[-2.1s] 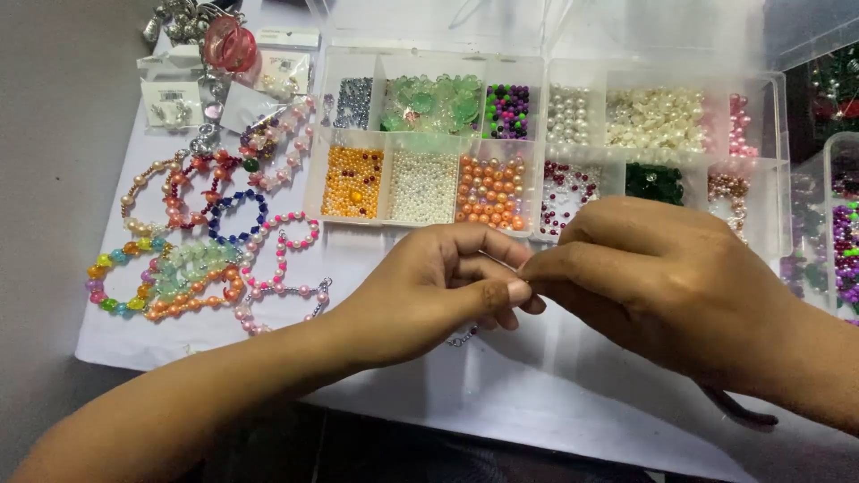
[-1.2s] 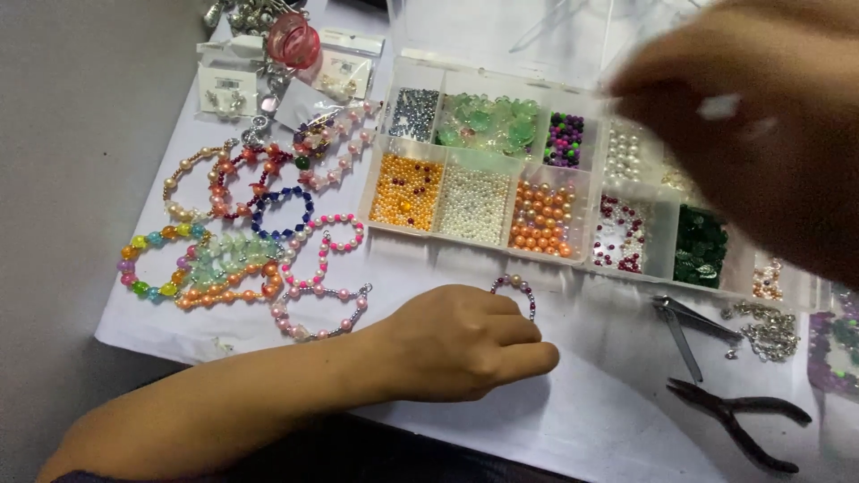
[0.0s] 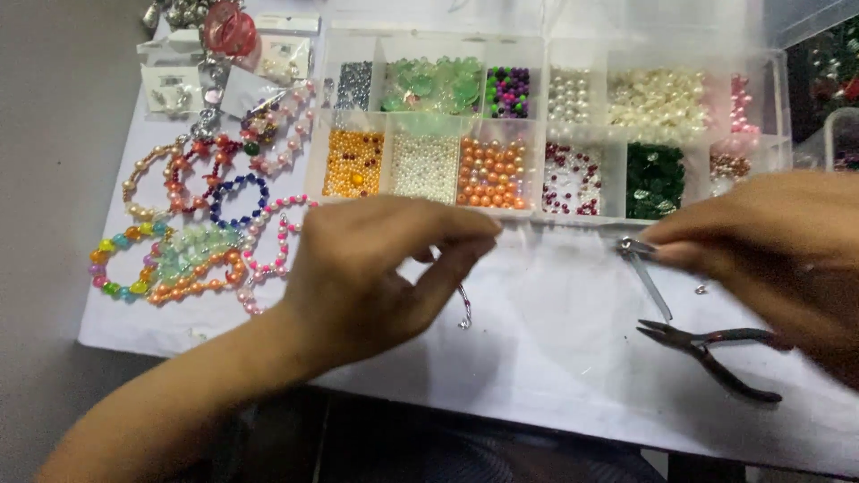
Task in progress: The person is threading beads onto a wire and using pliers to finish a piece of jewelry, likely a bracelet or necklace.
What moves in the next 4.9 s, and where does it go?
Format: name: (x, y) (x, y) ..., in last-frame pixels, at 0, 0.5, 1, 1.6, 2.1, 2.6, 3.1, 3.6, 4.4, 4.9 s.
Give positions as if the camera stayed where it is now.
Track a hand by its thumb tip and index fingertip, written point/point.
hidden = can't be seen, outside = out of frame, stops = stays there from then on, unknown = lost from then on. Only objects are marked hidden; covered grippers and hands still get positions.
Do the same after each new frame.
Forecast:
maroon and silver beaded strand: (459, 288) (459, 276) (462, 347) (487, 337) (480, 348) (508, 348) stops
left hand: (488, 241)/(489, 239) (480, 233)/(489, 227) (452, 319)/(463, 311) (459, 307)/(454, 304) (547, 262)/(553, 249) (575, 253)/(586, 243) (576, 264)/(579, 248) (567, 260)/(556, 234) (569, 264)/(562, 244) (565, 269)/(555, 246)

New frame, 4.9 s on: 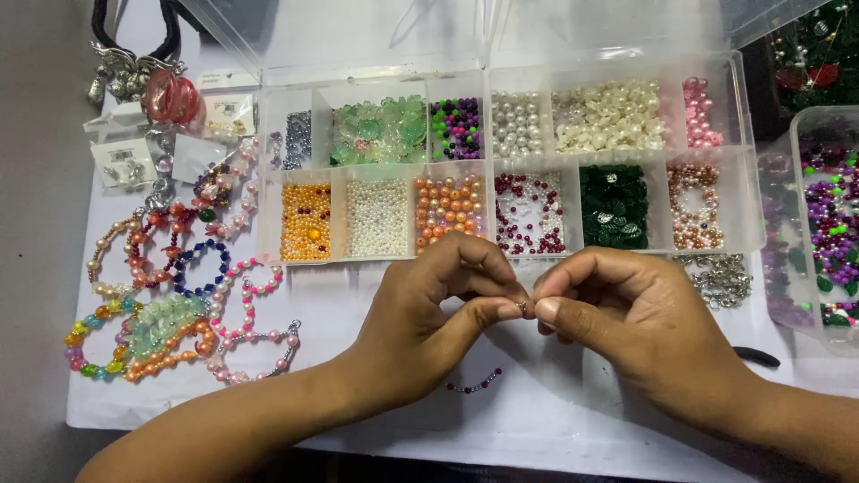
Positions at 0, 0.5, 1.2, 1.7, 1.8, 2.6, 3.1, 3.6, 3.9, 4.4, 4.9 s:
maroon and silver beaded strand: (470, 389) (468, 388) (470, 386) (471, 386) (471, 387) (477, 386) (483, 390) (482, 419) (497, 341) (565, 350) (501, 331)
left hand: (515, 306)/(502, 283) (513, 304)/(504, 287) (512, 302)/(502, 279) (517, 310)/(508, 289) (517, 311)/(505, 287) (518, 310)/(507, 286) (526, 343)/(527, 288) (532, 352)/(572, 317) (498, 320)/(528, 316) (555, 325)/(554, 309) (544, 319)/(527, 305)
right hand: (538, 309)/(536, 307) (540, 311)/(544, 311) (546, 309)/(550, 315) (544, 311)/(548, 320) (547, 314)/(551, 323) (538, 324)/(534, 312) (538, 346)/(531, 338) (704, 315)/(700, 297) outside (599, 324)/(594, 306) (576, 341)/(629, 306)

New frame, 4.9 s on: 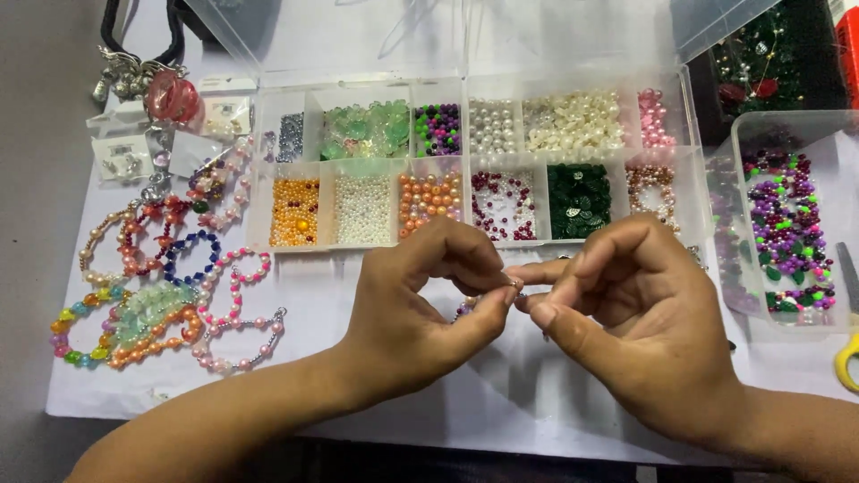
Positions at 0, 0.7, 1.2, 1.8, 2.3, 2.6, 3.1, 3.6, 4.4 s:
maroon and silver beaded strand: (470, 303) (463, 310) (480, 304) (501, 297) (481, 292) (469, 301) (447, 317) (454, 337) (462, 317)
left hand: (508, 292)/(492, 276) (508, 300)/(495, 292) (515, 323)/(529, 316) (496, 266)/(511, 259) (471, 282)/(483, 284) (476, 286)/(488, 290) (498, 288)/(534, 308) (501, 299)/(520, 337) (489, 283)/(515, 324)
right hand: (538, 314)/(583, 279) (533, 316)/(582, 286) (531, 315)/(517, 285) (627, 279)/(635, 267) (823, 225)/(769, 192) (604, 256)/(610, 224) (608, 248)/(620, 223) (647, 240)/(645, 206) (659, 221)/(661, 196)

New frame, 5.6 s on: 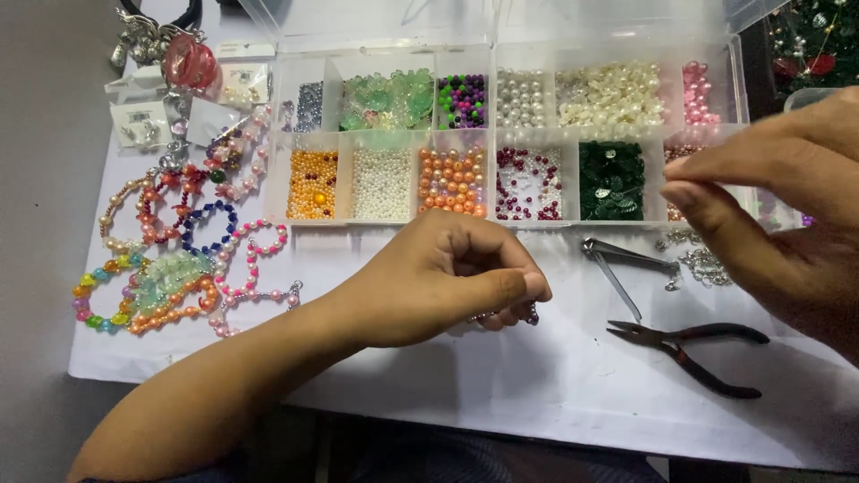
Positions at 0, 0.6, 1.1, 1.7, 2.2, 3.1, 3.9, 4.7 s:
maroon and silver beaded strand: (507, 315) (543, 265) (533, 279) (524, 283) (516, 270) (516, 263) (497, 312) (490, 421)
left hand: (543, 281)/(539, 304) (544, 260)/(547, 257) (532, 242)/(531, 240) (486, 193)/(485, 194) (501, 227)/(512, 194) (538, 287)/(531, 234) (521, 340)/(526, 268) (500, 424)/(508, 406)
right hand: (676, 189)/(678, 159) (573, 290)/(563, 232) (557, 265)/(555, 262) (563, 313)/(564, 321) (546, 302)/(534, 296) (557, 273)/(544, 270) (686, 90)/(677, 92) (542, 168)/(526, 146)

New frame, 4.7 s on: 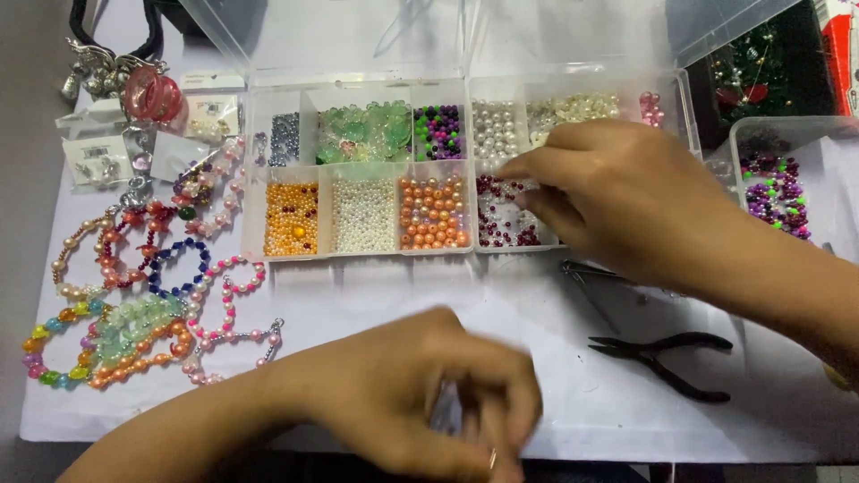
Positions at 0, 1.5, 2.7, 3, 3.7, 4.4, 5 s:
maroon and silver beaded strand: (491, 459) (503, 293) (530, 303) (538, 305) (520, 284) (516, 267) (516, 266)
left hand: (502, 462)/(507, 442) (486, 268)/(485, 255) (519, 327)/(506, 306) (508, 303)/(508, 290) (509, 303)/(500, 294) (518, 314)/(511, 300) (517, 316)/(513, 304)
right hand: (520, 198)/(503, 177) (645, 259)/(650, 247) (644, 278)/(636, 274) (596, 296)/(602, 273) (545, 311)/(538, 309) (524, 328)/(533, 336) (525, 326)/(534, 337)

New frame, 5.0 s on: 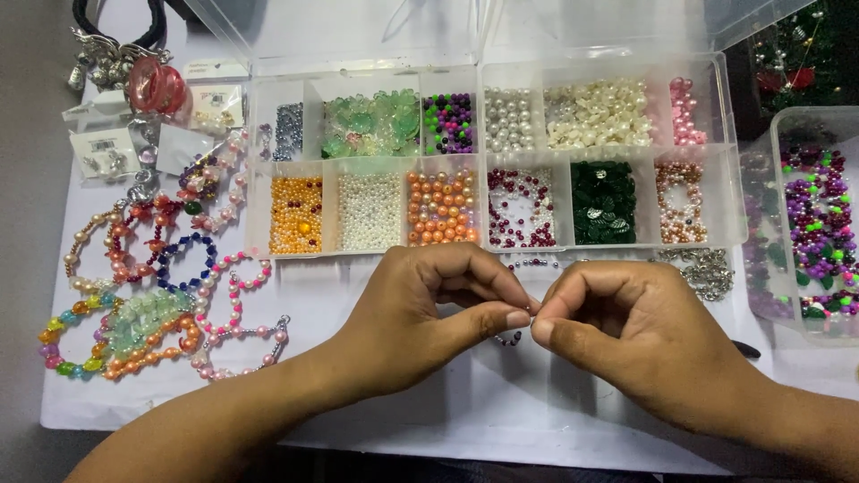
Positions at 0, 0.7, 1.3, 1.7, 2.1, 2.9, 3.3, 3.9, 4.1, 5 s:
maroon and silver beaded strand: (526, 264) (527, 265) (532, 276) (521, 303) (510, 329) (482, 350) (521, 304) (452, 321) (455, 330) (526, 315)
left hand: (525, 319)/(521, 305) (520, 317)/(525, 314) (529, 329)/(524, 321) (568, 374)/(568, 365) (541, 335)/(537, 331) (537, 322)/(547, 329) (527, 336)/(535, 323) (527, 337)/(530, 343) (533, 358)/(538, 363) (527, 296)/(534, 289)
right hand: (534, 326)/(543, 338) (527, 336)/(510, 287) (563, 346)/(568, 326) (812, 338)/(766, 335) (746, 320)/(712, 279) (723, 252)/(716, 199) (699, 184)/(713, 186) (694, 320)/(677, 263) (716, 286)/(711, 222) (579, 334)/(562, 336)

